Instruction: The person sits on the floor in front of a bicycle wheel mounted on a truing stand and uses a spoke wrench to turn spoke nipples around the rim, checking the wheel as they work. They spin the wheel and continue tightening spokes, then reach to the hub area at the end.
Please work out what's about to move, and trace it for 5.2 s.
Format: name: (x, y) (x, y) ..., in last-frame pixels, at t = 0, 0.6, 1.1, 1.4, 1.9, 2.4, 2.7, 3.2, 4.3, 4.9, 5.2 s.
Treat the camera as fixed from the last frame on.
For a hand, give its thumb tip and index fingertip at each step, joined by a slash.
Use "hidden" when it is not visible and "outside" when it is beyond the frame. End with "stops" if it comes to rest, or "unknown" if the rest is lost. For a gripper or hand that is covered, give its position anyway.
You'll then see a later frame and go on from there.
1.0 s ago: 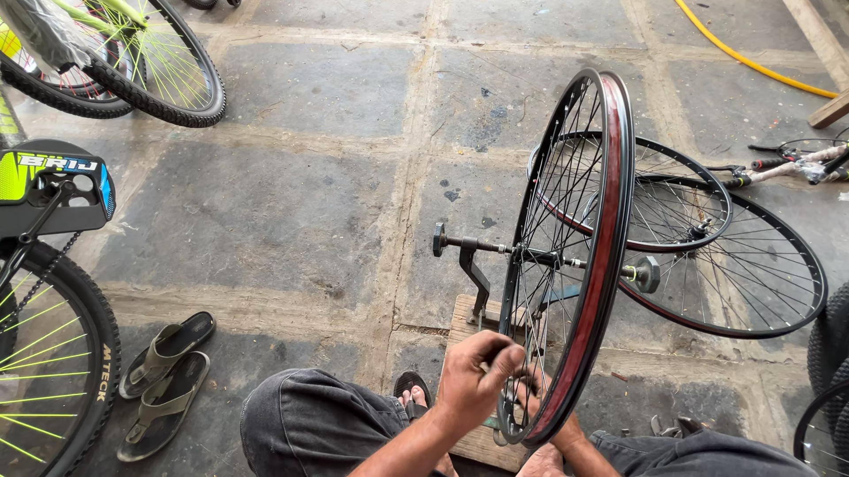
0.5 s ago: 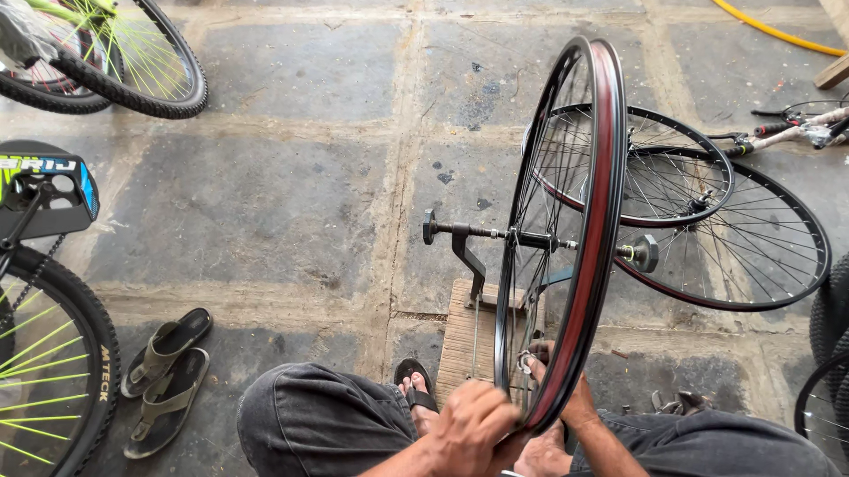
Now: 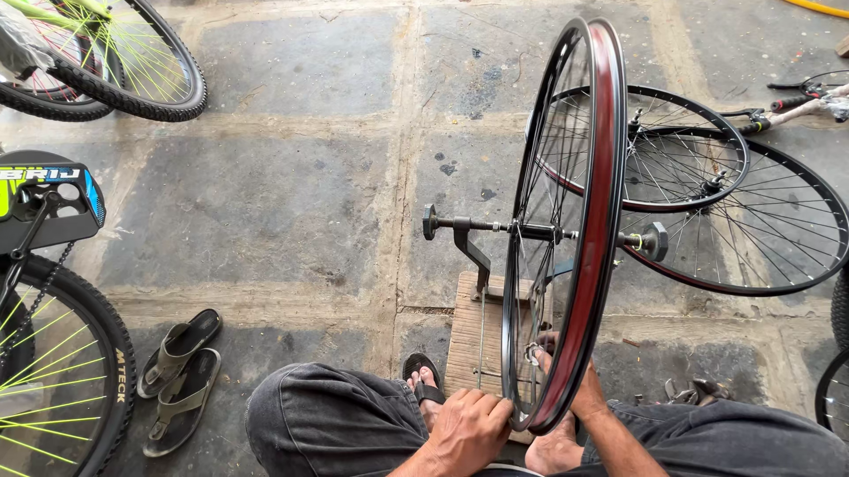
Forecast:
black bicycle wheel with red rim tape: (562, 231) (566, 231) (566, 243) (559, 232) (559, 232) (559, 232) (559, 232) (559, 232) (561, 233) (549, 238) (546, 241)
left hand: (506, 424)/(503, 412) (528, 444)/(509, 422) (554, 450)/(529, 421) (485, 417)/(479, 394) (478, 368)/(471, 352) (484, 364)/(482, 357) (481, 356)/(483, 350) (483, 352)/(483, 343) (514, 217)/(502, 206) (461, 350)/(465, 370) (471, 344)/(467, 356)
right hand: (537, 351)/(541, 339) (537, 347)/(543, 333) (543, 346)/(545, 340) (542, 349)/(542, 341) (534, 340)/(537, 331) (531, 335)/(527, 326) (525, 367)/(524, 355) (532, 368)/(523, 352) (571, 240)/(575, 228) (578, 242)/(575, 232) (579, 245)/(579, 237)

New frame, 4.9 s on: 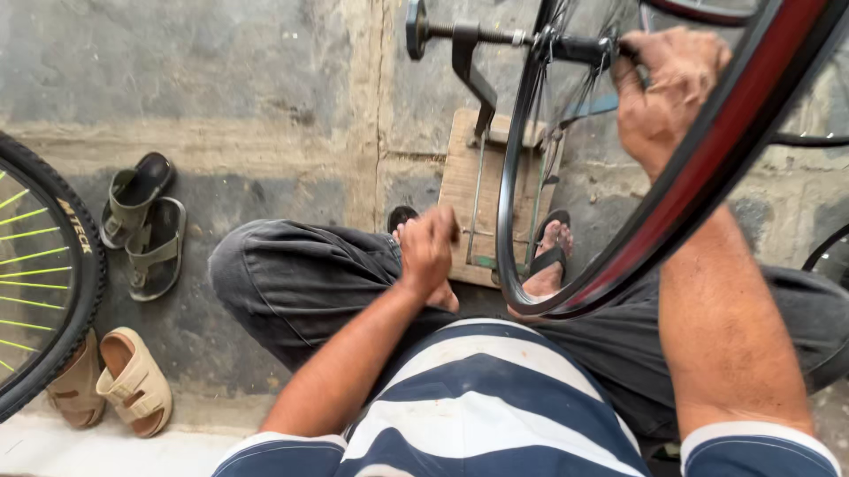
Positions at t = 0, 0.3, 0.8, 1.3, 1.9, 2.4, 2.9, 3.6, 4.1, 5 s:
black bicycle wheel with red rim tape: (610, 66) (602, 72) (621, 70) (621, 70) (621, 70) (617, 38) (601, 41) (561, 63) stops
truing stand screw knob with yellow tie: (742, 71) (742, 71) (742, 71) (742, 71) (742, 71) (742, 71) (690, 88) (684, 79) (698, 83) (682, 78)
left hand: (453, 208)/(456, 229) (464, 199)/(458, 211) (469, 200)/(459, 207) (460, 201)/(452, 203) (436, 200)/(442, 183) (612, 295)/(563, 211) (542, 285)/(507, 154) (442, 6)/(411, 21) (446, 4)/(409, 26) (452, 2)/(414, 29)
right hand: (624, 72)/(624, 56) (623, 76)/(625, 64) (546, 228)/(563, 168) (478, 270)/(525, 202) (482, 261)/(513, 204) (505, 274)/(519, 204) (643, 40)/(666, 70) (651, 46)/(670, 55) (648, 39)/(667, 40) (644, 46)/(670, 41)

